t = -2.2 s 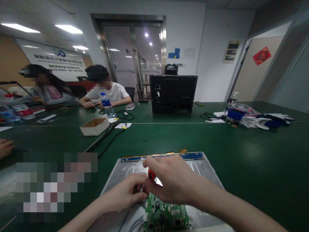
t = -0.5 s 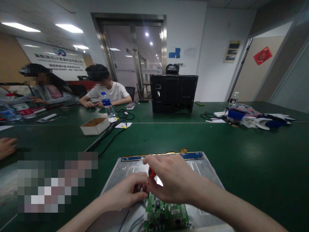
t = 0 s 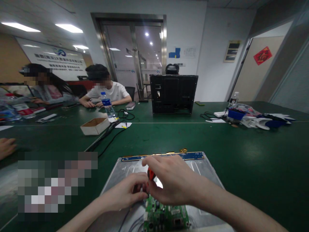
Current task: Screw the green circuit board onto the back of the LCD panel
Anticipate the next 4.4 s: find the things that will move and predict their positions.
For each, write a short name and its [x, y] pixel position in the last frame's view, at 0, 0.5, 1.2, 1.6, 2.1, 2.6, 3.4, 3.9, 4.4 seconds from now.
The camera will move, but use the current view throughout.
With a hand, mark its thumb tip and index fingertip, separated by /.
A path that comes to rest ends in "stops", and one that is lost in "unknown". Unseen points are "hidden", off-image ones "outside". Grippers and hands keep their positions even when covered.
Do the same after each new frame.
right hand: [150, 183]/[145, 170] [147, 184]/[147, 174] [151, 181]/[147, 176] [148, 181]/[147, 175] [150, 182]/[147, 175] [151, 181]/[147, 174] [144, 181]/[146, 172] [147, 180]/[146, 173] [145, 177]/[147, 173]

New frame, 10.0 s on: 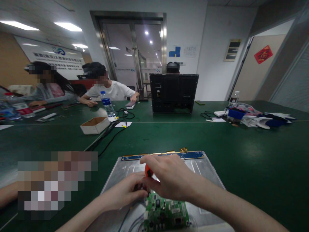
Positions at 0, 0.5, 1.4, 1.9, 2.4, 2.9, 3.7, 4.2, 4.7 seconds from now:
orange and black screwdriver: [148, 173] [148, 174] [159, 158] [188, 158] [207, 158] [209, 158] [210, 159] [209, 161] [207, 165]
left hand: [145, 195]/[146, 196] [145, 195]/[144, 195] [145, 181]/[147, 184] [153, 176]/[151, 179] [154, 174]/[153, 177] unknown
right hand: [144, 178]/[143, 168] [143, 179]/[143, 168] [155, 162]/[153, 151] [183, 160]/[182, 151] [206, 153]/[207, 150] [210, 152]/[211, 151] [211, 154]/[212, 152] [208, 156]/[210, 153] [206, 160]/[209, 153]

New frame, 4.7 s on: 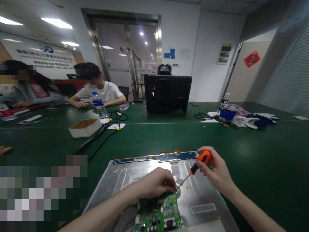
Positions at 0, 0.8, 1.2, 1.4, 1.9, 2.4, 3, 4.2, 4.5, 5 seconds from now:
orange and black screwdriver: [196, 166] [182, 163] [178, 165] [178, 165] [178, 165] [180, 168] stops
right hand: [195, 160]/[198, 154] [177, 166]/[176, 161] [175, 168]/[173, 162] [175, 168]/[173, 162] [174, 169]/[173, 163] [177, 177]/[177, 170] [184, 177]/[179, 172] [180, 175]/[178, 171] [180, 172]/[175, 169] [182, 172]/[177, 168]

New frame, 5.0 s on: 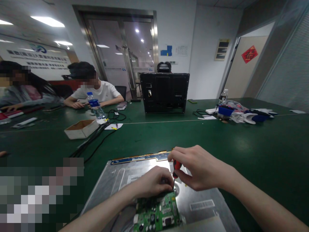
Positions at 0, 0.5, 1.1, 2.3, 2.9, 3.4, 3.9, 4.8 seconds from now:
right hand: [179, 171]/[173, 167] [172, 177]/[176, 169] [177, 173]/[175, 169] [176, 174]/[174, 171] [177, 169]/[173, 166] [177, 170]/[174, 168] [177, 175]/[174, 170] [176, 171]/[172, 165]

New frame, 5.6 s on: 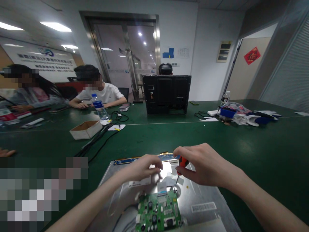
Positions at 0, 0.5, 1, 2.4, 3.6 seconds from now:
orange and black screwdriver: [182, 166] [183, 167] [180, 174] [148, 204] [146, 208]
left hand: [161, 172]/[161, 173] [142, 183]/[139, 181] unknown
right hand: [180, 167]/[176, 161] [182, 168]/[177, 162] [177, 177]/[173, 169] [144, 214]/[142, 204] [141, 222]/[144, 211]

